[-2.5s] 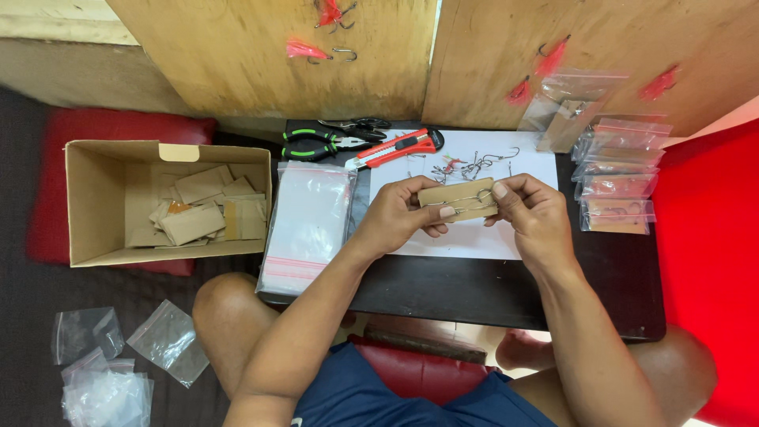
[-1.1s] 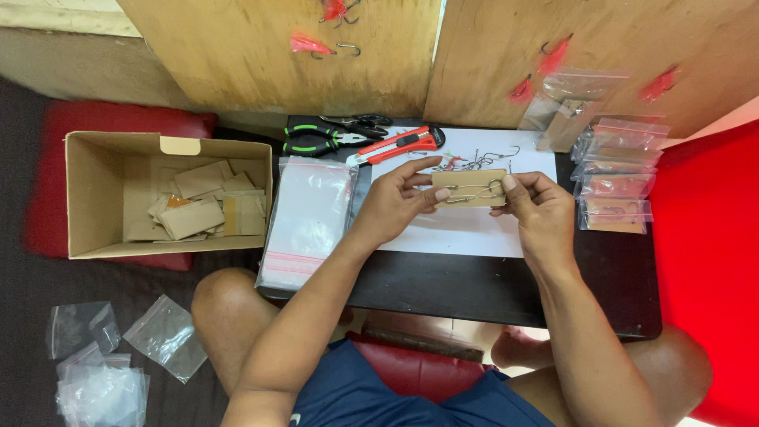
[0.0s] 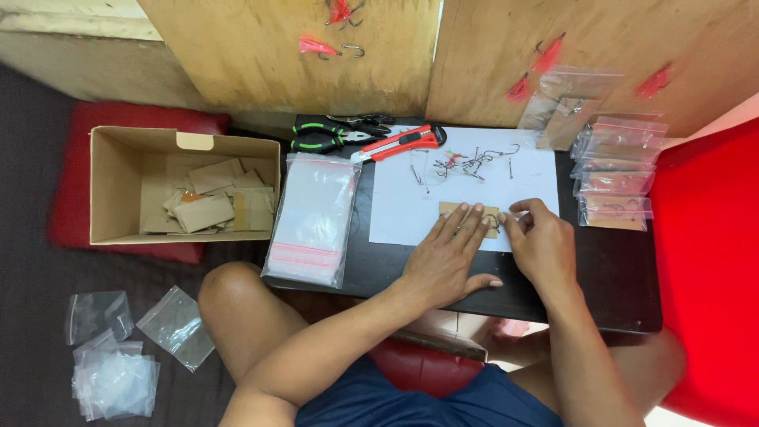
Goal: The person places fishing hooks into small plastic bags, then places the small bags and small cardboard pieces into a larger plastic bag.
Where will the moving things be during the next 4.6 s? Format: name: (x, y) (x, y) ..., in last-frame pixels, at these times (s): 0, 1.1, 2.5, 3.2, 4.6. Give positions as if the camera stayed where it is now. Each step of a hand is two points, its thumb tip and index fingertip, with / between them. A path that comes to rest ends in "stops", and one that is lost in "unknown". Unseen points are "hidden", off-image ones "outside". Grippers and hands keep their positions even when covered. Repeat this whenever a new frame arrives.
left hand: (501, 284)/(486, 222) (487, 286)/(462, 218) (486, 284)/(461, 215) (484, 285)/(460, 215) (354, 206)/(320, 174)
right hand: (505, 218)/(513, 213) (482, 250)/(490, 221) (488, 252)/(498, 214) (483, 255)/(504, 205) (333, 157)/(340, 150)

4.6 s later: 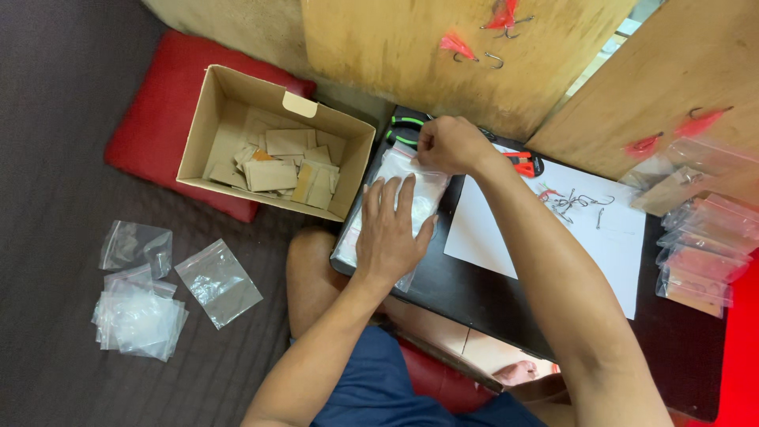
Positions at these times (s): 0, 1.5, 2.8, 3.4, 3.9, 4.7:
clear zip bag with red seal line: (412, 178) (421, 148) (630, 205) (614, 220) (640, 197) (627, 203)
left hand: (433, 216)/(412, 176) (421, 183)/(421, 127) (610, 186)/(611, 179) (593, 183)/(594, 190) (593, 195)/(592, 194) (592, 180)/(585, 187)
right hand: (415, 159)/(422, 154) (440, 136)/(440, 133) (655, 201)/(670, 191) (645, 208)/(641, 204) (654, 212)/(654, 203) (640, 216)/(637, 213)

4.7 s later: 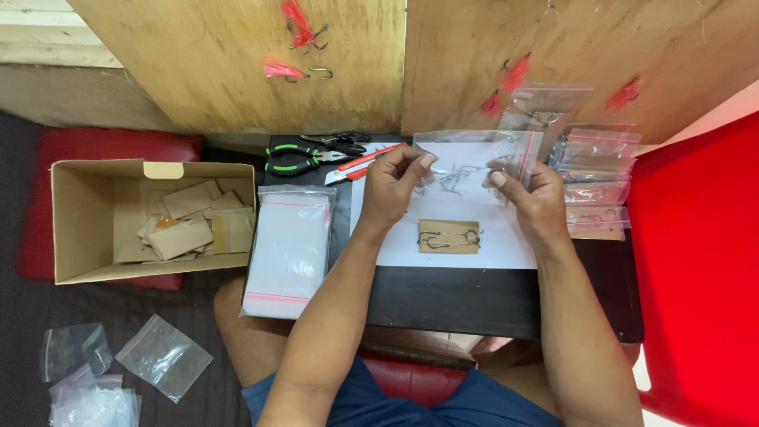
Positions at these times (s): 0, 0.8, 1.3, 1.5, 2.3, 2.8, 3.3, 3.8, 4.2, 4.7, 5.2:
clear zip bag with red seal line: (474, 166) (469, 189) (483, 150) (483, 148) (470, 168) (459, 170) (467, 167) (466, 170) (463, 168) (474, 166) (484, 154)
left hand: (432, 156)/(433, 164) (428, 155)/(433, 178) (440, 166)/(442, 170) (437, 162)/(435, 181) (424, 151)/(430, 168) (418, 150)/(422, 143) (444, 166)/(438, 182) (429, 155)/(426, 187) (428, 159)/(430, 151) (436, 161)/(437, 166) (431, 157)/(434, 181)
right hand: (491, 174)/(492, 171) (505, 166)/(509, 179) (508, 164)/(509, 157) (501, 166)/(502, 173) (504, 161)/(503, 175) (502, 167)/(504, 172) (494, 177)/(492, 174) (491, 176)/(497, 189) (498, 171)/(496, 163) (493, 173)/(493, 173) (511, 159)/(506, 168)

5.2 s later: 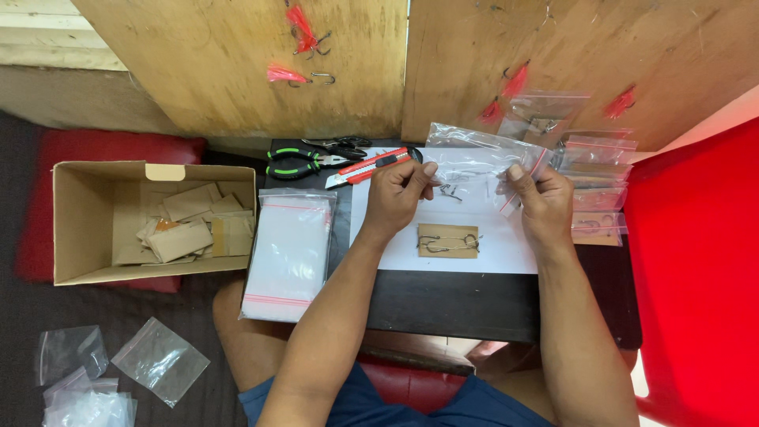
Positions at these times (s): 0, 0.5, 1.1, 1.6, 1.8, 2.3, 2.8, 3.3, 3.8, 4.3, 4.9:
clear zip bag with red seal line: (484, 161) (485, 158) (470, 154) (473, 142) (494, 151) (497, 164) (484, 174) (483, 176) (484, 164) (482, 155) (476, 152)
left hand: (433, 163)/(435, 187) (448, 180)/(443, 160) (438, 169)/(433, 180) (425, 162)/(375, 137) (490, 212)/(468, 191) (485, 209)/(474, 212) (472, 199)/(460, 209) (470, 200)/(465, 206) (453, 185)/(446, 196) (457, 188)/(450, 201) (487, 217)/(477, 206)
right hand: (510, 167)/(505, 175) (485, 181)/(485, 186) (515, 173)/(509, 173) (497, 178)/(501, 190) (490, 183)/(498, 194) (487, 194)/(484, 211) (464, 203)/(475, 219) (470, 202)/(477, 217) (505, 183)/(506, 196) (516, 180)/(510, 190) (469, 188)/(482, 158)

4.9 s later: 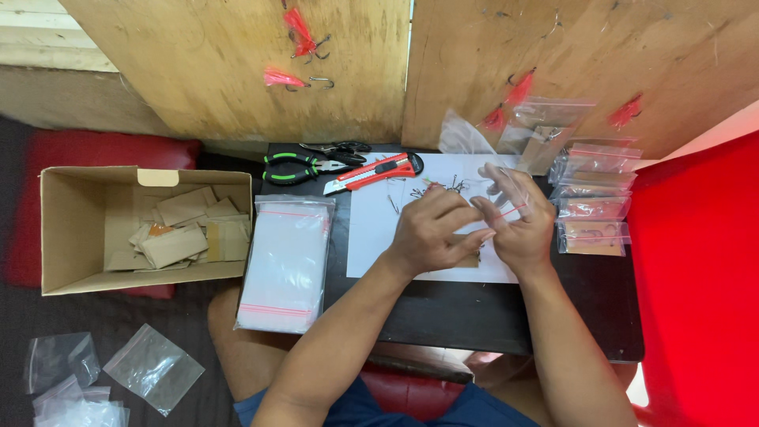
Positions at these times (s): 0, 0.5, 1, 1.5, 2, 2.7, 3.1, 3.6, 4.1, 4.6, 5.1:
clear zip bag with red seal line: (480, 161) (482, 188) (466, 172) (469, 178) (475, 175) (481, 184) (491, 163) (489, 161) (470, 189) (470, 196) (481, 181)
left hand: (492, 230)/(482, 217) (451, 187)/(452, 185) (419, 164)/(426, 172) (414, 166)/(418, 165) (437, 175)/(440, 171) (438, 174)/(433, 169) (440, 172)/(438, 194) (435, 168)/(431, 181) (437, 179)/(433, 159) (432, 171)/(433, 173) (446, 181)/(443, 179)
right hand: (472, 197)/(486, 167) (491, 219)/(482, 167) (477, 201)/(472, 185) (531, 194)/(523, 174) (499, 200)/(496, 171) (516, 184)/(512, 157) (525, 185)/(531, 150) (518, 195)/(530, 148) (501, 207)/(497, 166) (503, 194)/(490, 183) (524, 187)/(517, 155)

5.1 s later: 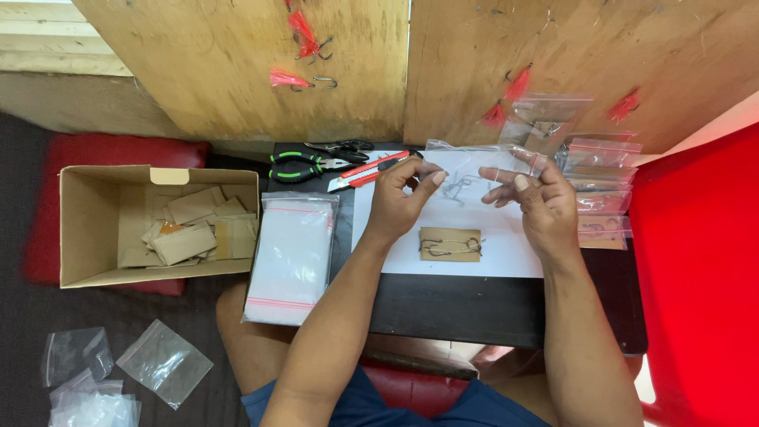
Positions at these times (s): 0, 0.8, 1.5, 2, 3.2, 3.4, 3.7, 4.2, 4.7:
clear zip bag with red seal line: (479, 173) (469, 166) (484, 154) (468, 183) (486, 157) (483, 153) (470, 167) (463, 149) (468, 160)
left hand: (444, 173)/(442, 172) (422, 157)/(421, 182) (432, 165)/(431, 177) (428, 163)/(434, 164) (428, 161)/(429, 175) (425, 158)/(428, 163) (397, 148)/(415, 137) (416, 160)/(395, 119) (417, 160)/(396, 122)
right hand: (521, 178)/(514, 148) (508, 190)/(504, 149) (527, 187)/(523, 143) (508, 199)/(501, 157) (521, 187)/(526, 140) (524, 187)/(526, 141) (505, 188)/(502, 180) (509, 207)/(494, 176) (498, 185)/(480, 179)

